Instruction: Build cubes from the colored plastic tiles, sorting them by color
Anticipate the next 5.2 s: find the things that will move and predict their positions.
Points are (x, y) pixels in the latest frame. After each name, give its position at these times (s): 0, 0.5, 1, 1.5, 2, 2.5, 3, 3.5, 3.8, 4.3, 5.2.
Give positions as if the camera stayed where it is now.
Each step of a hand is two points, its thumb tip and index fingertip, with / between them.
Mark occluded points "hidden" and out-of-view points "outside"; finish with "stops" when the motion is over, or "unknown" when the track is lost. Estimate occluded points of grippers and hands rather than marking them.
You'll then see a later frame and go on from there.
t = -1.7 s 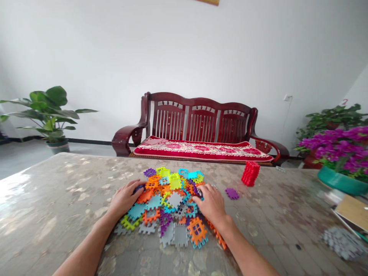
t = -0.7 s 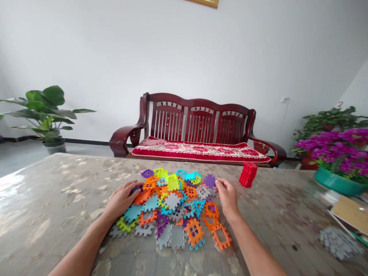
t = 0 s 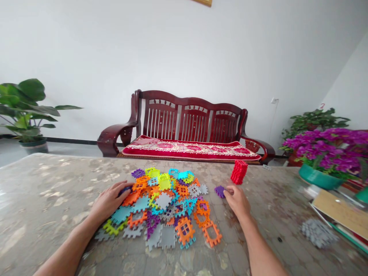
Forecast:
solid purple tile: (221, 194) (221, 191) (221, 190) (222, 190) (220, 191) (217, 191) (205, 189) (199, 197) stops
solid violet tile: (220, 190) (221, 189) (222, 187) (203, 180) (203, 180) (203, 180) (203, 180) (203, 180) (201, 180) (217, 195) (219, 198)
right hand: (226, 191)/(227, 189) (220, 191)/(224, 186) (221, 190)/(225, 183) (219, 188)/(223, 178) (220, 191)/(217, 184) (219, 193)/(220, 185) (213, 191)/(210, 185) (211, 186)/(207, 176) (205, 184)/(200, 178) (223, 199)/(215, 191) (196, 185)/(192, 173)

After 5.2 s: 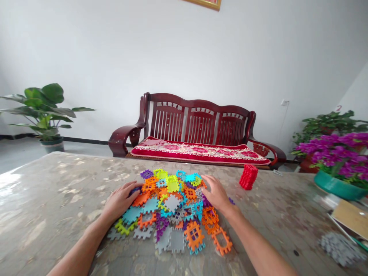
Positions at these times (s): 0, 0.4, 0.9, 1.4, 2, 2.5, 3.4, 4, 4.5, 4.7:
purple window tile: hidden hidden (193, 187) (191, 185) (211, 188) (229, 190) (228, 199) (241, 193) (232, 200) (231, 201)
solid turquoise tile: (193, 177) (190, 180) (198, 181) hidden hidden (199, 180) stops
lime green cutout tile: (197, 182) (195, 183) (202, 185) (204, 185) (207, 185) stops
right hand: (204, 188)/(200, 175) (192, 188)/(190, 179) (206, 189)/(199, 180) (194, 186)/(189, 183) (191, 183)/(187, 181) (232, 185)/(226, 181) (224, 204)/(227, 192) (240, 193)/(236, 190) (235, 197)/(232, 192) (233, 198)/(231, 193)

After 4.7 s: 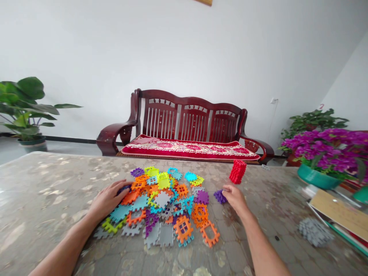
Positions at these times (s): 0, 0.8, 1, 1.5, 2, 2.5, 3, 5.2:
orange window tile: (183, 228) (183, 228) (183, 228) (183, 228) (183, 228) (184, 221) (191, 204) hidden
purple cutout tile: hidden hidden hidden hidden hidden (178, 223) (178, 223) (224, 193)
right hand: (223, 192)/(221, 188) (216, 198)/(219, 185) (218, 197)/(219, 186) (223, 196)/(226, 187) (183, 229)/(184, 212) (188, 229)/(180, 209) (190, 209)/(187, 200) (223, 200)/(226, 183)

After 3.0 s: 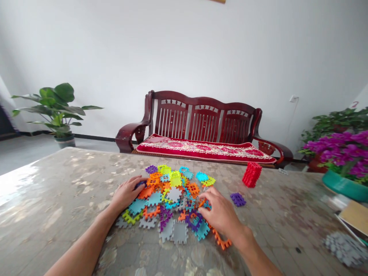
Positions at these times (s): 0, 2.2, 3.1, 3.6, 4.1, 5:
purple cutout tile: (194, 222) (237, 196) stops
right hand: (203, 209)/(199, 199) (235, 202)/(239, 185) (205, 200)/(201, 189) (192, 202)/(185, 200) (202, 191)/(199, 191) (181, 210)/(184, 202)

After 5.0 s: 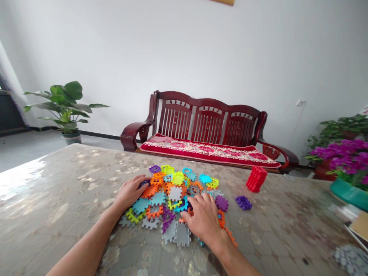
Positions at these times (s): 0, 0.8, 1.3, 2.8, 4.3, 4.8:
solid violet tile: (190, 209) (187, 200) (235, 186) hidden (245, 201) (245, 201)
purple lattice tile: (155, 169) (155, 169) (155, 169) (155, 169) (160, 169) (167, 190)
left hand: (147, 183)/(151, 178) (146, 183)/(150, 179) (147, 183)/(150, 179) (150, 183)/(153, 182) (156, 170)/(155, 170) (132, 175)/(134, 173)
right hand: (184, 212)/(187, 204) (191, 208)/(188, 185) (235, 191)/(243, 176) (228, 192)/(228, 183) (222, 195)/(218, 190) (208, 194)/(205, 187)

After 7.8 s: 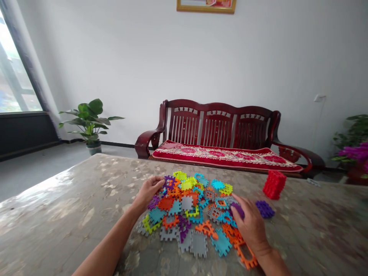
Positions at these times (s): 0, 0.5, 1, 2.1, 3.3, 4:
purple window tile: (169, 182) (197, 206) (218, 198) (262, 205) stops
left hand: (167, 180)/(164, 182) (195, 205)/(190, 200) (179, 183)/(178, 181) (147, 186)/(147, 184) (149, 179)/(153, 178) (153, 186)/(155, 183)
right hand: (234, 206)/(232, 196) (203, 221)/(203, 201) (220, 206)/(222, 192) (261, 209)/(271, 196) (230, 206)/(224, 197) (185, 200)/(172, 193)

